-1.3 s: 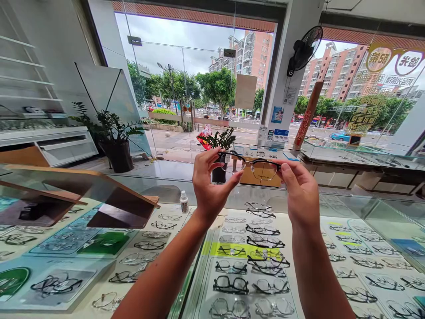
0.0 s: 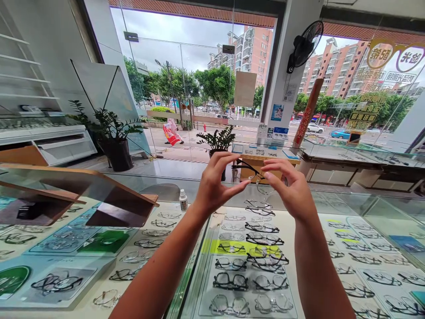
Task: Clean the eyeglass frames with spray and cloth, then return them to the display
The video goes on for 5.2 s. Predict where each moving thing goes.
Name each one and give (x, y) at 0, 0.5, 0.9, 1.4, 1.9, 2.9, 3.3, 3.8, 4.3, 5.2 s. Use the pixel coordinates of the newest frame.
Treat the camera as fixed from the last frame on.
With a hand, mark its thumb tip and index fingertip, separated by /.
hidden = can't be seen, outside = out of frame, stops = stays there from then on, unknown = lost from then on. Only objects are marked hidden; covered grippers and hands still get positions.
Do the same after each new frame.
black-rimmed eyeglasses: (254, 173) (254, 176) (253, 177) (254, 167) (246, 170) (261, 208) (262, 207) (262, 206) (266, 202) (252, 202)
left hand: (248, 181)/(242, 156) (248, 183)/(246, 160) (249, 186)/(246, 158) (254, 176)/(247, 179) (250, 174)/(248, 177) (261, 211)/(259, 212) (264, 214)/(263, 216) (262, 212)/(264, 214) (261, 205)/(265, 206) (244, 216)/(250, 206)
right hand: (266, 174)/(263, 172) (259, 181)/(257, 185) (256, 182)/(253, 185) (260, 171)/(257, 172) (250, 177)/(244, 174) (303, 188)/(298, 206) (301, 188)/(296, 205) (300, 189)/(297, 206) (289, 197)/(293, 199) (254, 209)/(255, 214)

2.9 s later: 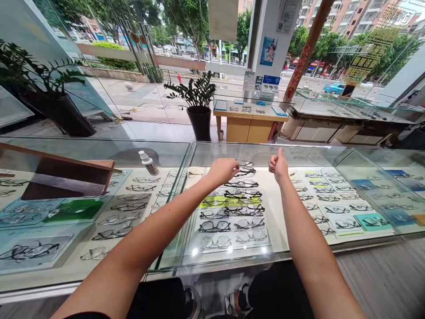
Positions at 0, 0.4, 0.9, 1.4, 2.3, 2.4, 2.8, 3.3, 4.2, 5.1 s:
black-rimmed eyeglasses: (239, 167) (241, 166) (241, 165) (244, 161) (224, 162) (224, 163) (220, 173) (207, 166) (210, 161) (220, 165)
left hand: (239, 170)/(237, 172) (243, 173)/(241, 175) (240, 171)/(243, 173) (238, 164)/(243, 165) (214, 177)/(222, 167) (214, 177)/(221, 167) (219, 175)/(219, 173) (205, 164)/(206, 165) (208, 169)/(209, 170) (214, 174)/(216, 175)
right hand: (285, 145)/(277, 163) (282, 144)/(275, 162) (281, 145)/(276, 163) (269, 154)/(273, 157) (226, 169)/(229, 174) (225, 170)/(227, 174) (223, 175)/(226, 178) (232, 168)/(235, 173) (213, 189)/(209, 169) (221, 179)/(219, 167)

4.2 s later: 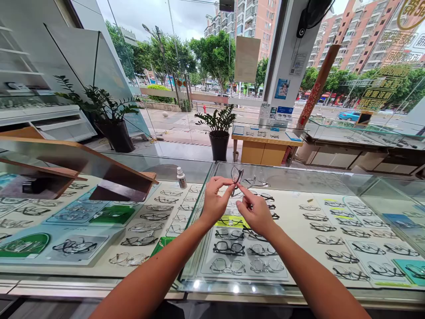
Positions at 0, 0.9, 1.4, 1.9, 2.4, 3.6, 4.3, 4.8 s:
black-rimmed eyeglasses: (236, 178) (244, 182) (245, 188) (254, 185) (261, 179) (244, 190) (259, 184) (262, 181)
small white spray bottle: (181, 177) (181, 177) (181, 177) (184, 174) (186, 171) (232, 192) (237, 196) (229, 193)
left hand: (234, 185)/(235, 185) (239, 189)/(240, 190) (242, 192)/(243, 194) (195, 171)/(181, 161) (192, 173)/(189, 171) (235, 185)/(234, 198) (242, 191)/(238, 204) (229, 179)/(237, 196)
right hand: (237, 203)/(234, 185) (244, 194)/(242, 184) (241, 196)/(237, 192) (252, 191)/(246, 190) (258, 186)/(252, 186) (245, 196)/(241, 207) (258, 184)/(252, 191) (260, 183)/(254, 188)

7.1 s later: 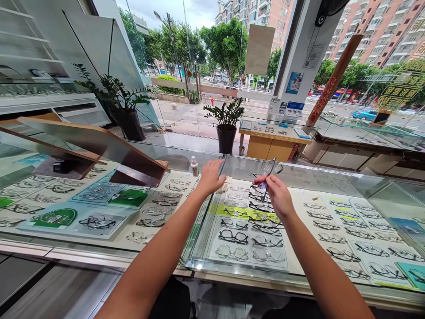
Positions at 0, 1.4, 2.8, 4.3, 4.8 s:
black-rimmed eyeglasses: (269, 178) (267, 180) (258, 185) (252, 187) (252, 189)
beige cleaning cloth: (226, 183) (229, 184) (248, 172) (251, 176) (250, 177)
left hand: (223, 174)/(223, 161) (228, 179)/(227, 178) (243, 171)/(246, 172) (247, 176)/(248, 177) (246, 172)/(247, 177)
right hand: (267, 177)/(259, 181) (264, 179)/(256, 184) (256, 184)/(252, 192) (252, 188)/(247, 194) (251, 189)/(247, 196)

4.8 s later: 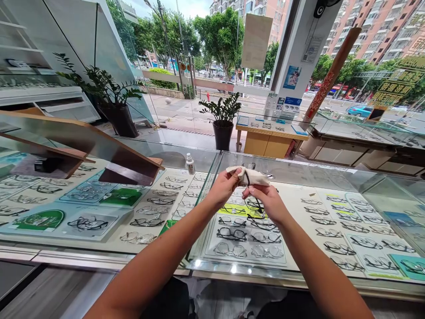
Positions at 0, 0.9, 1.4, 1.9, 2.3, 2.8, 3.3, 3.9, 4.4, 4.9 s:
black-rimmed eyeglasses: (250, 188) (246, 191) (256, 180) (262, 177) (260, 176) (261, 168) (242, 190) (244, 177) (253, 180) (254, 181)
beige cleaning cloth: (249, 176) (247, 178) (239, 167) (251, 185) (249, 184) (243, 181) (241, 203) (236, 184) (249, 191) (253, 195)
left hand: (244, 171)/(245, 175) (243, 170)/(244, 178) (229, 160)/(233, 162) (247, 181)/(255, 185) (250, 184)/(254, 186) (240, 171)/(244, 177) (240, 193)/(240, 197) (244, 184)/(245, 184) (244, 182)/(248, 186) (255, 188)/(248, 194)
right hand: (249, 188)/(245, 195) (245, 190)/(241, 196) (259, 180)/(255, 186) (263, 169)/(258, 171) (259, 166)/(256, 169) (262, 171)/(257, 177) (256, 197)/(254, 203) (252, 177)/(250, 176) (252, 179)/(253, 184) (251, 179)/(251, 186)

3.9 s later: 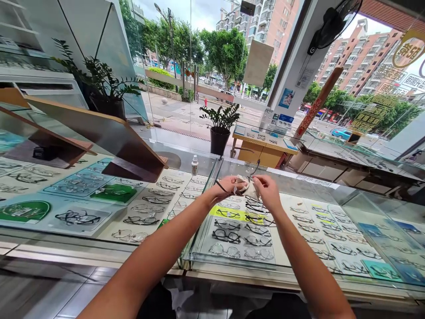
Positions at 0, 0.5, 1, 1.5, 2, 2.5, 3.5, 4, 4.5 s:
black-rimmed eyeglasses: (248, 179) (255, 182) (256, 184) (258, 186) (257, 183) (255, 182) (256, 181) stops
beige cleaning cloth: (240, 185) (252, 192) (255, 196) (255, 196) (254, 196) (249, 189) (254, 191) (254, 190) (243, 176)
left hand: (249, 185)/(248, 185) (248, 184)/(250, 188) (258, 189)/(250, 194) (258, 191)/(253, 197) (259, 188)/(251, 197) (258, 189)/(249, 196) (259, 187)/(252, 191) (258, 185)/(252, 190) (244, 169)/(244, 178)
right hand: (256, 179)/(252, 179) (255, 181)/(254, 187) (254, 182)/(253, 188) (257, 180)/(255, 187) (255, 182)/(254, 189) (255, 182)/(254, 190) (256, 180)/(255, 186) (256, 180)/(256, 185) (258, 180)/(259, 188)

